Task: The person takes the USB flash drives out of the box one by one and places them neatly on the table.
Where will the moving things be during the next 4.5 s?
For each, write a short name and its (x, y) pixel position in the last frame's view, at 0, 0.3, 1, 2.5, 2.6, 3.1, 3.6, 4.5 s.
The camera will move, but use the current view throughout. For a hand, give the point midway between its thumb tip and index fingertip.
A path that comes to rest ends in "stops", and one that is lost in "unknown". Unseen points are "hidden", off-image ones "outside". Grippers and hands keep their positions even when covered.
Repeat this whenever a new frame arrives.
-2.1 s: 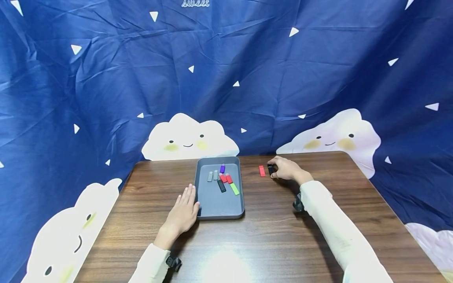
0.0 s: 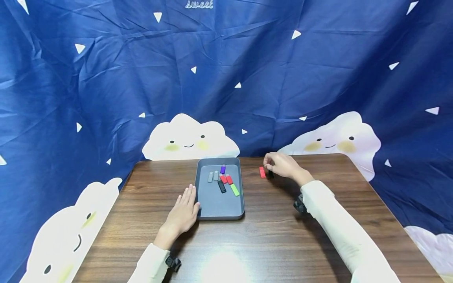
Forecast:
right hand: (271, 166) (265, 165) (248, 168) (231, 174) (230, 174) (226, 179) (224, 182) (226, 187)

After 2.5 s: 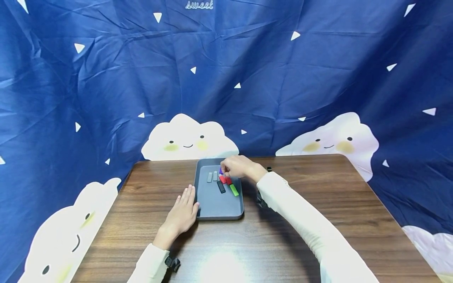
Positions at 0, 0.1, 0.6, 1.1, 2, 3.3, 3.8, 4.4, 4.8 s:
right hand: (230, 174) (230, 174) (225, 179) (223, 182) (226, 187) (224, 185) (224, 183) (226, 183) (227, 181)

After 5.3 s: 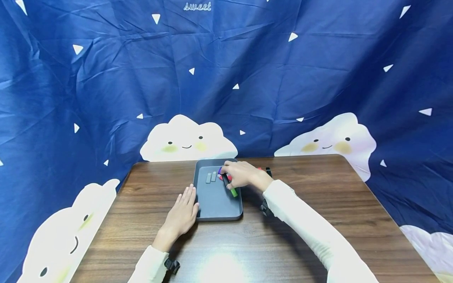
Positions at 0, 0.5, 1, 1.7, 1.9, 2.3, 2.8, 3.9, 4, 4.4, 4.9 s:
dark gray capped USB flash drive: (226, 180) (231, 178) (236, 177) (244, 174) (246, 173) (250, 172) (254, 172) (265, 170) (266, 169) (268, 169) (271, 169)
right hand: (229, 181) (234, 179) (239, 177) (248, 174) (250, 173) (254, 172) (258, 171) (268, 170) (269, 170) (272, 169) (275, 169)

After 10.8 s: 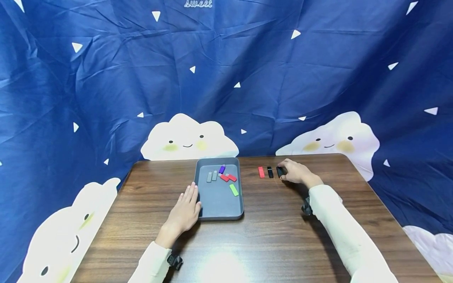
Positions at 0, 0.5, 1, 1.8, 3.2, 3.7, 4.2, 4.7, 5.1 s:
right hand: (284, 171) (284, 171) (282, 166) (263, 165) (240, 180) (238, 185) (238, 186) stops

